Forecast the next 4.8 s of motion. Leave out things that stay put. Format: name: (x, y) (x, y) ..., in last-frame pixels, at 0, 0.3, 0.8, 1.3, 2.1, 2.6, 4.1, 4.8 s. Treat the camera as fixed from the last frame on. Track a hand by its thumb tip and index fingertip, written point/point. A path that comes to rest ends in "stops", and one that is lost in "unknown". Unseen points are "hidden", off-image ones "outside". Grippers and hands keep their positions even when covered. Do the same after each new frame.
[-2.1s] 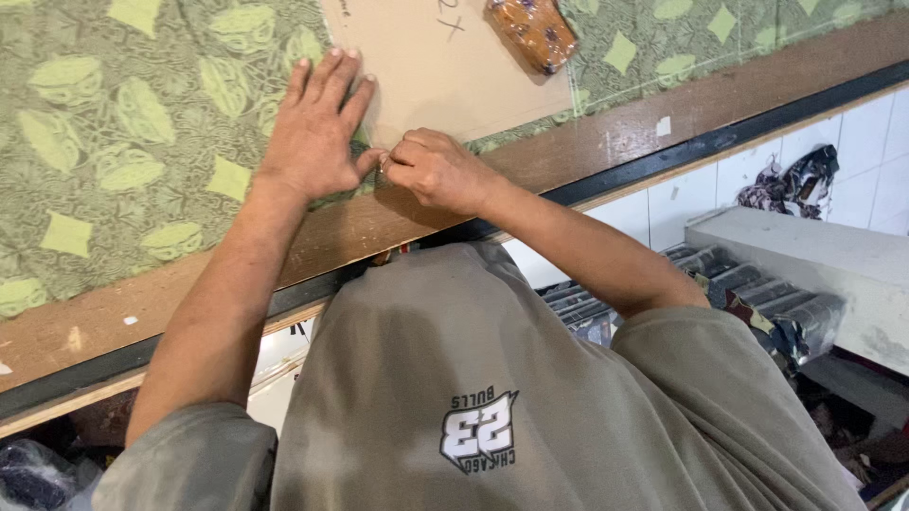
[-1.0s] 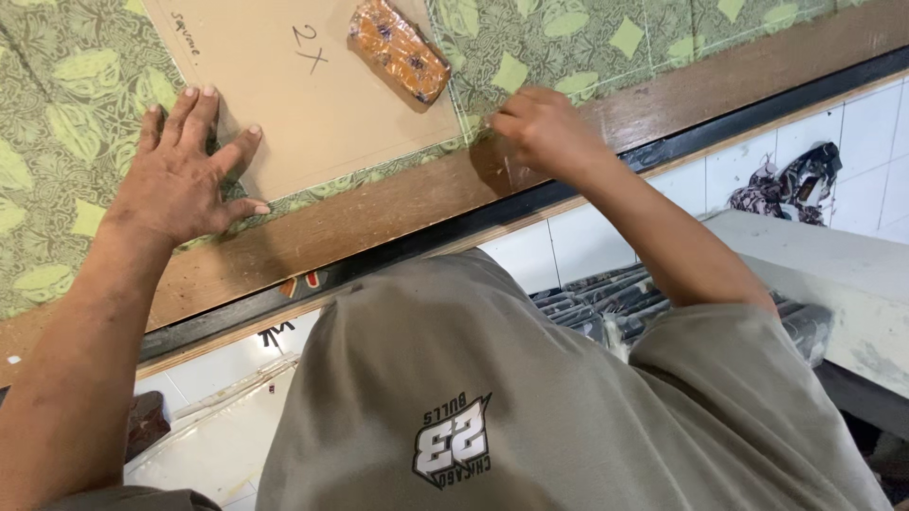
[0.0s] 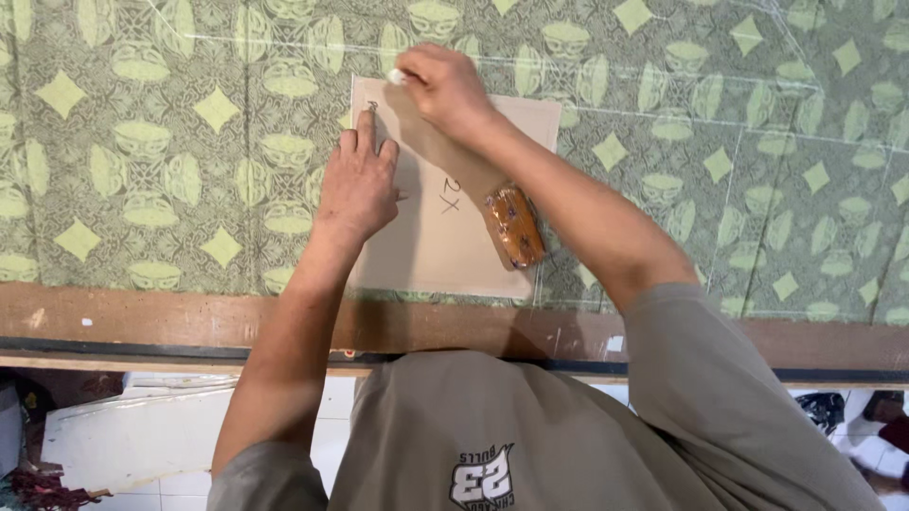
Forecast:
square cardboard template marked 2X: (452, 192) (452, 192) (452, 192) (452, 192) (444, 188) (473, 176) (632, 209) (629, 210)
orange plastic-wrapped weight block: (516, 227) (516, 227) (516, 227) (516, 227) (519, 228) (655, 331) (675, 343) (675, 343)
white tailor's chalk: (396, 77) (361, 75) (494, 95) (631, 116) (537, 208) (679, 322) (724, 253) (721, 249)
left hand: (398, 198)/(386, 150) (388, 191)/(403, 120) (403, 197)/(409, 120) (402, 196)/(410, 119) (410, 246)/(370, 190) (395, 204)/(356, 146) (545, 280)/(548, 249) (543, 286)/(545, 254)
right hand: (405, 76)/(400, 70) (370, 81)/(368, 69) (479, 110)/(473, 100) (637, 122)/(634, 107) (511, 253)/(533, 208) (647, 354)/(674, 322) (699, 271)/(712, 246) (696, 271)/(709, 245)

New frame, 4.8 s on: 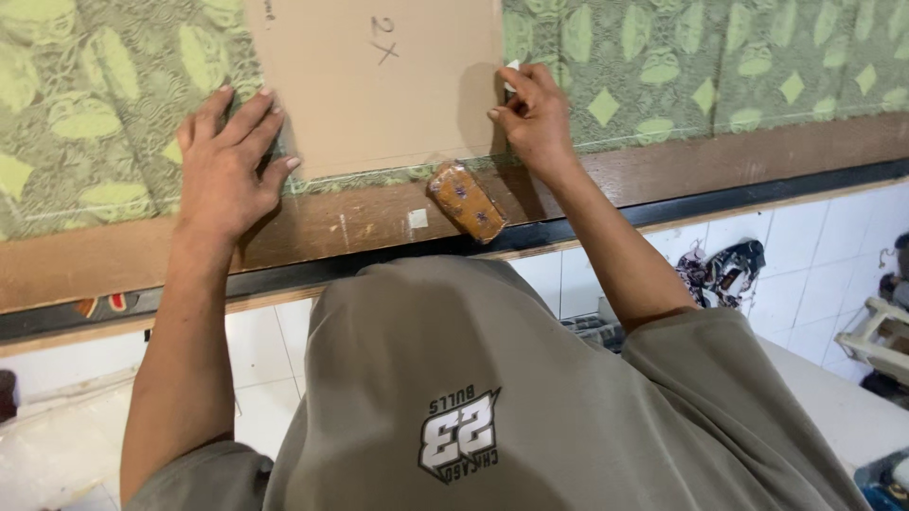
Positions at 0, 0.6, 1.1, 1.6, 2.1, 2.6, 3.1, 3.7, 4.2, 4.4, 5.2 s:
orange plastic-wrapped weight block: (467, 202) (467, 202) (467, 202) (467, 202) (467, 202) (467, 202) (455, 193) (431, 95) (430, 106) (443, 112) (443, 112)
white tailor's chalk: (511, 74) (515, 78) (501, 70) (303, 172) (291, 182) (380, 178) (466, 174) (436, 66) (440, 59) (439, 27) outside
left hand: (293, 164)/(277, 121) (295, 161)/(282, 117) (289, 161)/(293, 121) (291, 164)/(294, 122) (296, 166)/(294, 121) (292, 163)/(295, 121) (296, 167)/(300, 124) (296, 164)/(300, 116) (310, 104)/(293, 60) (320, 72)/(298, 54) (314, 13)/outside
right hand: (494, 112)/(498, 73) (499, 113)/(502, 75) (496, 95)/(487, 72) (325, 175)/(304, 167) (316, 182)/(308, 185) (457, 163)/(435, 156) (454, 221)/(464, 180) (437, 137)/(436, 75) (436, 86)/(433, 65) (447, 37)/(438, 18) outside

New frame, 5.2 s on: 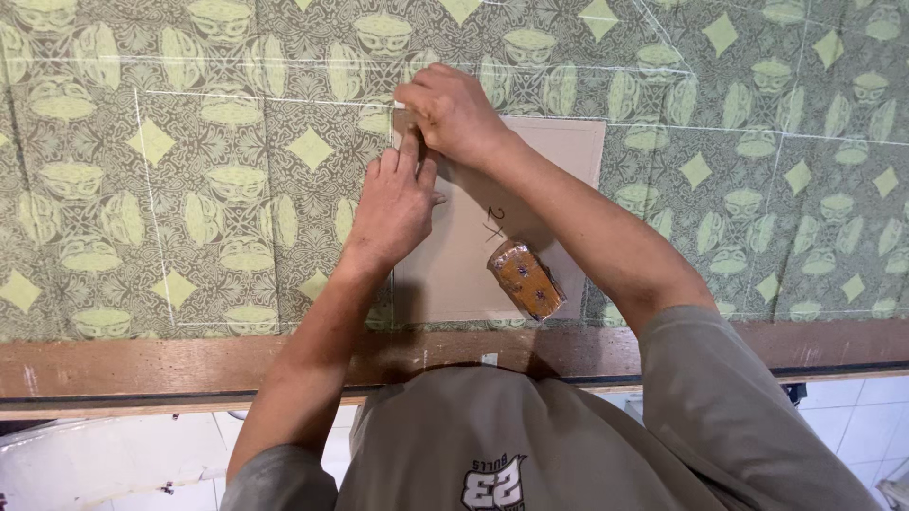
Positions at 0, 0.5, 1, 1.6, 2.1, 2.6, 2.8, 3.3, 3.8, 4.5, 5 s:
white tailor's chalk: (399, 104) (504, 177) (602, 246) (615, 181) (607, 172) (607, 128) (601, 193) hidden hidden (632, 280) (575, 328)
left hand: (439, 199)/(427, 156) (435, 196)/(444, 148) (436, 197)/(449, 147) (580, 212)/(600, 166) (578, 222)/(586, 164) (576, 239)/(581, 170) (573, 238)/(585, 166) (575, 238)/(584, 171) (573, 238)/(585, 170) (573, 238)/(583, 192) (533, 309)/(559, 279)
right hand: (413, 113)/(399, 97) (492, 131)/(487, 121) (595, 262)/(592, 252) (614, 182)/(616, 179) (607, 174)/(615, 170) (609, 132)/(616, 133) (610, 194)/(611, 196) (562, 124)/(557, 112) (581, 133)/(581, 128) (633, 286)/(640, 278) (590, 344)/(584, 331)

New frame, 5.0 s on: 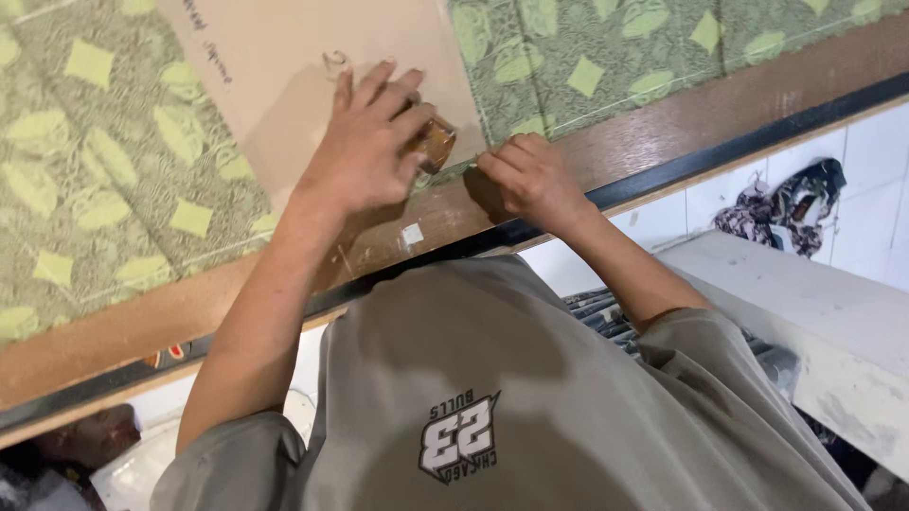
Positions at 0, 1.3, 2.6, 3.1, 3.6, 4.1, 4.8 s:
orange plastic-wrapped weight block: (426, 142) (353, 63) stops
white tailor's chalk: (474, 162) (456, 165) (424, 173) (452, 151) (483, 128) (516, 102) outside
left hand: (415, 155)/(428, 109) (366, 205)/(373, 169) (393, 225)/(400, 186) (398, 223)/(393, 194) (401, 221)/(397, 193) (423, 165)/(420, 131) (463, 148)/(450, 80)
right hand: (501, 174)/(482, 159) (474, 164)/(459, 160) (450, 175)/(429, 168) (401, 207)/(399, 192) (545, 144)/(536, 142) (520, 106)/(522, 95) outside

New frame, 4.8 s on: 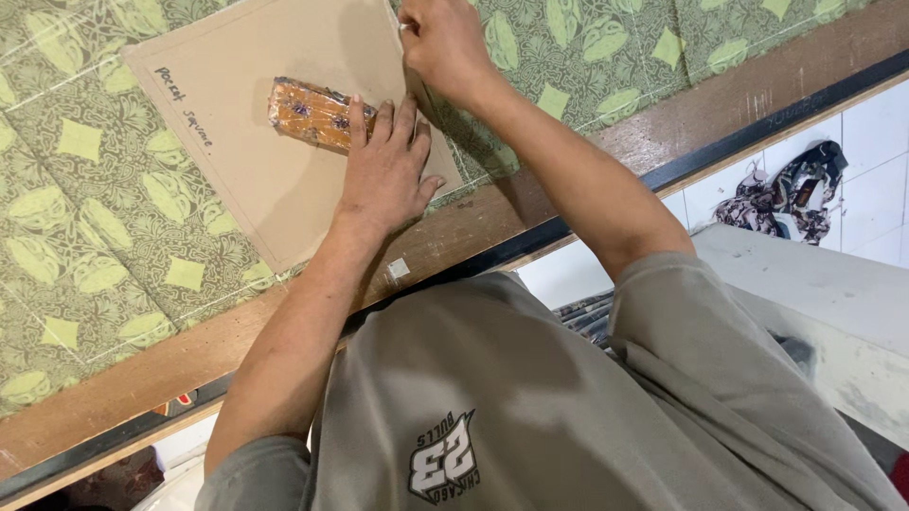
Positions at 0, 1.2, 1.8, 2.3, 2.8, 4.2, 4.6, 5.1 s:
square cardboard template marked 2X: (291, 111) (291, 111) (291, 111) (291, 111) (299, 144) outside outside outside
orange plastic-wrapped weight block: (321, 118) (321, 118) (321, 118) (321, 118) (309, 113) (403, 256) stops
white tailor's chalk: (402, 26) (458, 153) (469, 173) (478, 190) hidden (289, 243) (278, 241) (255, 250)
left hand: (437, 184)/(417, 122) (440, 185)/(430, 120) (441, 184)/(424, 123) (354, 209)/(333, 174) (269, 230)/(260, 226) (73, 309)/(57, 306) stops
right hand: (408, 28)/(409, 25) (458, 152)/(457, 146) (480, 198)/(478, 200) (482, 173)/(479, 168) (333, 149)/(325, 78) (290, 244)/(285, 241) (279, 243)/(269, 238) (258, 251)/(251, 243)

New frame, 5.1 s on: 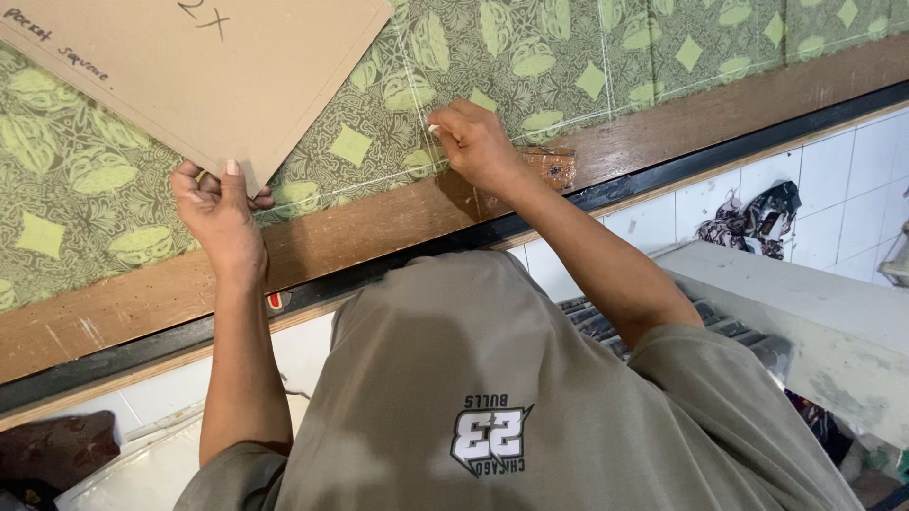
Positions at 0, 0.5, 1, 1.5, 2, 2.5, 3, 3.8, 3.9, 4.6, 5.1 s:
square cardboard template marked 2X: (206, 28) (205, 30) (207, 27) (206, 28) outside (400, 2) (390, 28) (383, 26) (374, 25) outside outside
orange plastic-wrapped weight block: (544, 169) (544, 169) (544, 169) (545, 170) (547, 172) (586, 161) stops
white tailor's chalk: (433, 129) (432, 128) (431, 127) (500, 171) (583, 172) (640, 85) (646, 90) (655, 99) (681, 101) hidden hidden
left hand: (231, 163)/(209, 158) (231, 163)/(210, 160) (231, 162)/(210, 155) (231, 163)/(209, 158) (222, 172)/(190, 167) (401, 154)/(380, 153) (395, 156)/(380, 158) (389, 158)/(369, 158) (382, 163)/(359, 164) (612, 57)/(599, 43) (626, 90)/(620, 47)
right hand: (436, 130)/(431, 121) (451, 127)/(436, 120) (436, 128)/(430, 118) (504, 172)/(497, 160) (585, 174)/(585, 158) (641, 88)/(645, 71) (624, 90)/(620, 86) (666, 101)/(660, 98) (683, 105)/(680, 101) (801, 11)/(781, 5) (750, 54)/(763, 37)

